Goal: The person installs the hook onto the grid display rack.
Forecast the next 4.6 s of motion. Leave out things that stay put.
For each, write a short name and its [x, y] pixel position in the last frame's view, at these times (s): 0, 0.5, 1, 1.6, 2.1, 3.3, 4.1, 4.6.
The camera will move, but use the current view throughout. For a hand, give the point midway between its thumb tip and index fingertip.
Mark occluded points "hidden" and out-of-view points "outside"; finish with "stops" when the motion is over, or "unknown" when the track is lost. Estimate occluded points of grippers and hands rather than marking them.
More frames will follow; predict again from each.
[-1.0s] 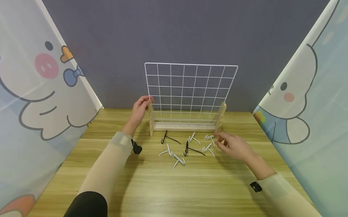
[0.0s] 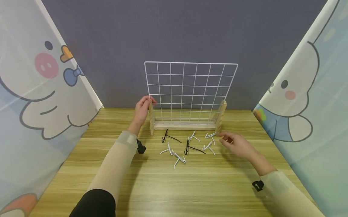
right hand: [221, 140] [218, 148] [213, 152] stops

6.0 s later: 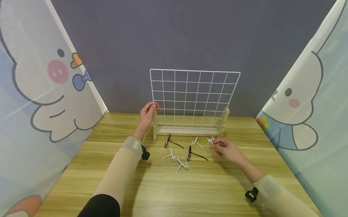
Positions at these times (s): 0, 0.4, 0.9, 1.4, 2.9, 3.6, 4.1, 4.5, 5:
short white hook: [211, 141] [215, 131] [216, 120] [215, 110] [218, 87] [217, 85] [217, 88] stops
right hand: [213, 147] [217, 137] [217, 126] [217, 115] [217, 91] [217, 88] [216, 88] [216, 88] [221, 90]

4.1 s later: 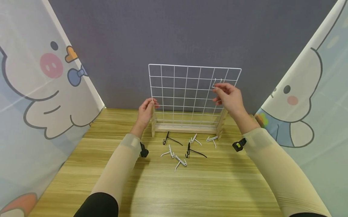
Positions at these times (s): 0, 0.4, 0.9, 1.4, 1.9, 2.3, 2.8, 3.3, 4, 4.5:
right hand: [216, 86] [217, 85] [221, 88] [223, 105] [210, 134] [205, 144] [199, 151] [195, 154] stops

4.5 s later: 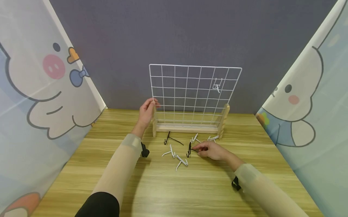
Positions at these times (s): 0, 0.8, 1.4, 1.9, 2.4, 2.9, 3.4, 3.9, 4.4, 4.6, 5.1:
long black hook: [194, 150] [194, 150] [195, 152] [197, 154] [194, 143] [193, 134] [190, 124] [184, 112] [181, 101] [181, 99] [180, 97]
right hand: [196, 154] [196, 154] [197, 156] [199, 158] [195, 147] [193, 137] [189, 128] [183, 114] [178, 103] [177, 100] [177, 97]

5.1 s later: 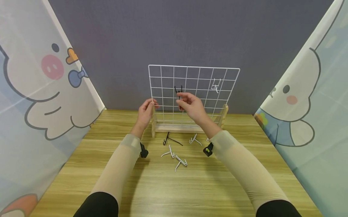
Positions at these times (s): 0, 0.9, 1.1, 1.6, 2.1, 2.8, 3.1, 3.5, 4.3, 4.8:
right hand: [176, 97] [175, 99] [176, 99] [177, 98] [179, 100] [193, 119] [204, 129] [217, 136] [216, 147] [216, 147]

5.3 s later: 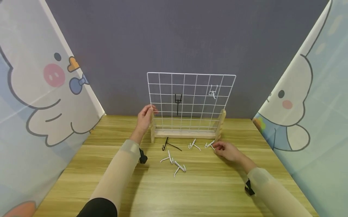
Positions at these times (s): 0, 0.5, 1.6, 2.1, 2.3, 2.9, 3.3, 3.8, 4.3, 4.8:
short white hook: [210, 145] [210, 144] [210, 146] [210, 146] [209, 147] [209, 147] [209, 148] [211, 143] [208, 136] [204, 130]
right hand: [215, 152] [215, 152] [213, 152] [214, 152] [213, 152] [213, 152] [213, 152] [214, 149] [211, 142] [205, 135]

